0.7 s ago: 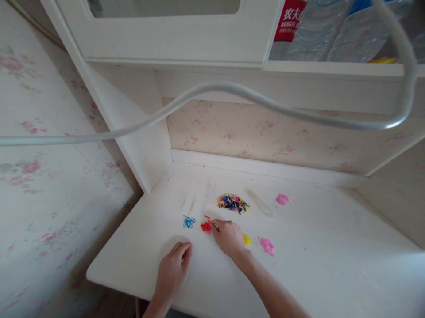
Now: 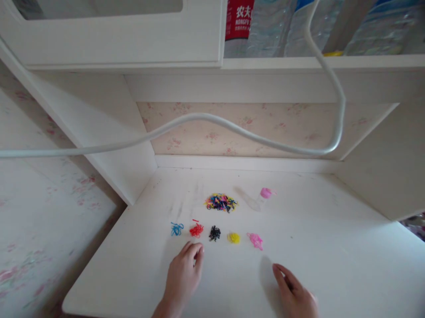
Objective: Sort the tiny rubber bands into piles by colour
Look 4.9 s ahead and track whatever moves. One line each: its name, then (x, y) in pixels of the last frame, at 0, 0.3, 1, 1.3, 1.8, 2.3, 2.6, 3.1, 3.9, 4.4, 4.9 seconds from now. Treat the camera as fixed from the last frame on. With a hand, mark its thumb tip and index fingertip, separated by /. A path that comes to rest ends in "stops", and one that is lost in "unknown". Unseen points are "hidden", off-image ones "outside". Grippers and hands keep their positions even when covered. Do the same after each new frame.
black rubber band: hidden hidden (228, 210) (222, 219) stops
black rubber band: hidden hidden hidden hidden hidden hidden hidden hidden (217, 199) (220, 202) (216, 232)
left hand: (201, 249)/(204, 250) (228, 224)/(226, 226) (226, 213)/(225, 215) (220, 215)/(219, 219) (219, 199)/(217, 204) (217, 197)/(216, 202) (219, 198)/(218, 202) (220, 197)/(219, 201) (219, 197)/(218, 200) (221, 200)/(220, 203) (216, 234)/(218, 234)

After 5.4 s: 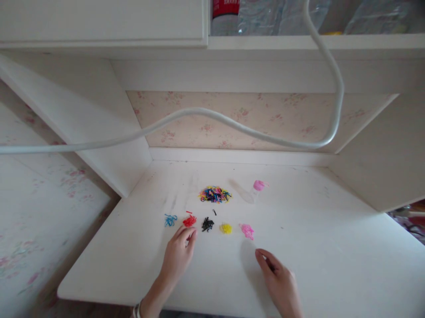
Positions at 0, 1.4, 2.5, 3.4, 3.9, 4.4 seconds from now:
black rubber band: (214, 212) (208, 218) (213, 217) hidden hidden hidden
left hand: (196, 233)/(199, 231) (166, 253)/(170, 249) (202, 221)/(209, 220) (203, 218)/(211, 218) (166, 256)/(167, 249) (160, 263)/(162, 256)
right hand: (258, 253)/(253, 253) (212, 220)/(211, 226) (261, 253)/(258, 253) (262, 252)/(258, 252) (233, 208)/(230, 211) (218, 192)/(218, 193)

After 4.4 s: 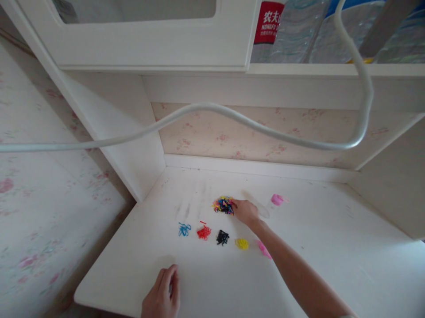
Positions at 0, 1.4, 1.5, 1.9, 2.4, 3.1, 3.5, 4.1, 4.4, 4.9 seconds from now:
pink rubber band: (232, 203) (271, 245) hidden hidden hidden hidden hidden hidden hidden hidden
pink rubber band: hidden hidden hidden hidden hidden (217, 205) (218, 204) (254, 238) (268, 246) hidden
left hand: (176, 276)/(177, 268) (179, 276)/(180, 269) (180, 276)/(181, 269) (188, 271)/(190, 268) (221, 219)/(222, 220) (217, 205)/(218, 205) (217, 205)/(218, 207) (251, 240)/(249, 243) (264, 251)/(266, 254) (219, 262)/(219, 262)
right hand: (233, 204)/(233, 205) (277, 245)/(272, 245) (276, 251)/(271, 248) (283, 256)/(277, 253) (287, 259)/(281, 256) stops

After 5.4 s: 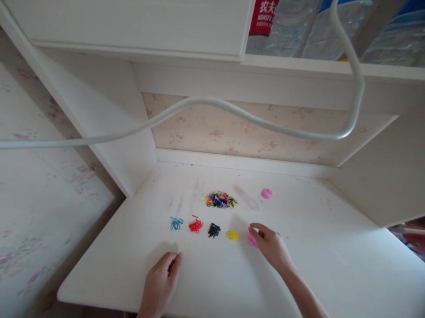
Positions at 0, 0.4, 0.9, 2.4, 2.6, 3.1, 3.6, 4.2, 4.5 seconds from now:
left hand: (181, 258)/(179, 266) (181, 264)/(179, 274) (183, 263)/(180, 272) (206, 209)/(206, 213) (210, 204)/(208, 206) (208, 203)/(207, 206) (207, 198)/(208, 198) stops
right hand: (252, 227)/(249, 227) (234, 209)/(234, 205) (241, 213)/(238, 217) unknown

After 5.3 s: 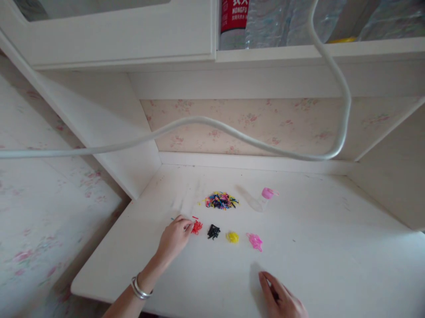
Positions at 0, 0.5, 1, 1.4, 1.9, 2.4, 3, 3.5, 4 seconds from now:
blue rubber band: (191, 224) (178, 226) hidden hidden hidden hidden hidden hidden hidden
red rubber band: hidden hidden hidden (206, 203) (206, 203) (198, 219) (195, 224) hidden hidden
left hand: (192, 224)/(194, 226) (180, 234)/(183, 233) (165, 260)/(171, 253) (166, 259)/(172, 255) (166, 260)/(171, 256) (167, 261)/(172, 258) (168, 261)/(172, 257) (169, 259)/(173, 256) (193, 210)/(195, 212)
right hand: (262, 281)/(260, 276) (262, 278)/(260, 277) (220, 221)/(218, 221) (208, 203)/(207, 205) (209, 202)/(209, 204) (203, 218)/(203, 219) (197, 227)/(195, 227) (220, 245)/(218, 246) (262, 278)/(260, 274)

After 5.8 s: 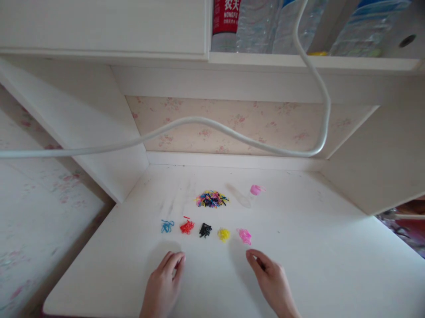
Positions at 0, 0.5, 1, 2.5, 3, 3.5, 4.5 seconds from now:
yellow rubber band: hidden hidden hidden hidden (196, 198) (186, 196) (223, 234)
left hand: (184, 260)/(185, 258) (171, 270)/(173, 265) (171, 271)/(173, 265) (189, 211)/(192, 214) (193, 199)/(194, 202) (184, 196)/(185, 199) (221, 238)/(223, 241)
right hand: (249, 254)/(246, 256) (231, 205)/(231, 203) (234, 203)/(234, 205) (244, 266)/(240, 263) stops

